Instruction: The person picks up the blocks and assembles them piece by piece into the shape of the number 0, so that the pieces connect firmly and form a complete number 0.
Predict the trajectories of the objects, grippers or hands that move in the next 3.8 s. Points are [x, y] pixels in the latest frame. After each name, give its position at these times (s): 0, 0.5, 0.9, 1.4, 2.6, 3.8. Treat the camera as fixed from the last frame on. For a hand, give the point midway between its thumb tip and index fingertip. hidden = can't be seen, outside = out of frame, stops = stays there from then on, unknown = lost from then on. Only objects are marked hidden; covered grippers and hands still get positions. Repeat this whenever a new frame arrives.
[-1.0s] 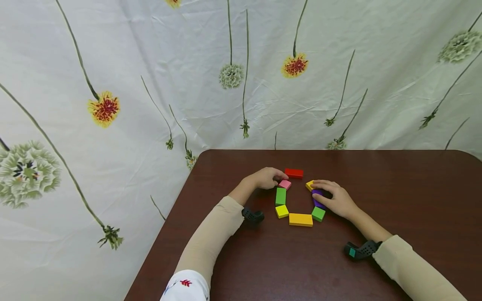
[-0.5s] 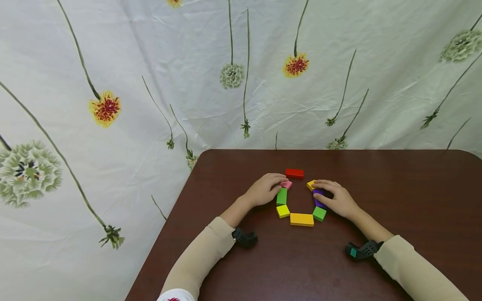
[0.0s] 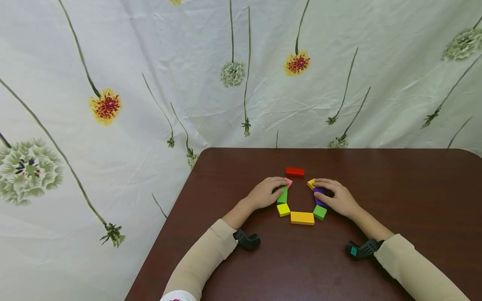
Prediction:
right hand: [304, 189] [304, 176] [294, 166] [288, 168] [286, 171] unknown

